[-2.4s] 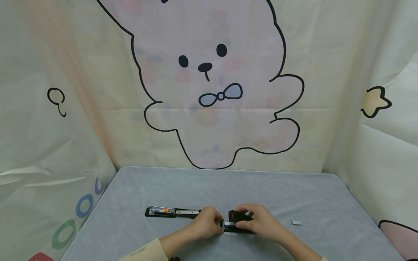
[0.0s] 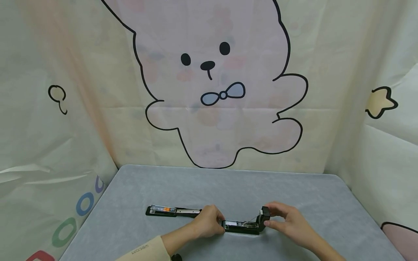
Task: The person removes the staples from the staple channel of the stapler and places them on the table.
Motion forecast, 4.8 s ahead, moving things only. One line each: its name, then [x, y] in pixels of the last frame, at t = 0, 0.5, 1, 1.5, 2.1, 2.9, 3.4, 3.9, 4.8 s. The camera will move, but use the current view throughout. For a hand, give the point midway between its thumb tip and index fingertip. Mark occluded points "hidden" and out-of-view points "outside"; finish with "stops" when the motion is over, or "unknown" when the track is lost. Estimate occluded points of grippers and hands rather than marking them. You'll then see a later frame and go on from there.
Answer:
black stapler: [244, 227] [245, 227] [250, 228] [252, 228] [255, 227] [255, 227] [248, 226] [250, 226] [255, 225]
right hand: [265, 217] [270, 218] [282, 221] [285, 224] [288, 229] [272, 213] [251, 223] [242, 231] [236, 224]

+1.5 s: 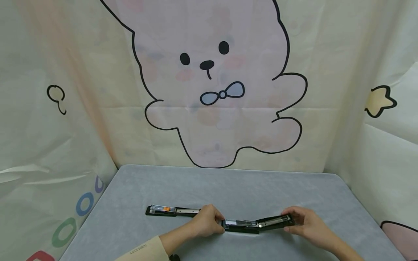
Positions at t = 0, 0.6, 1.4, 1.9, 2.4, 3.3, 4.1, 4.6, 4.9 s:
silver staple strip: [231, 223] [231, 223] [231, 223] [231, 223] [231, 223] [229, 221] [237, 220] [261, 211] [280, 210]
right hand: [285, 223] [288, 228] [272, 213] [251, 222] [242, 230] [236, 223] [243, 219] [269, 213] [289, 212]

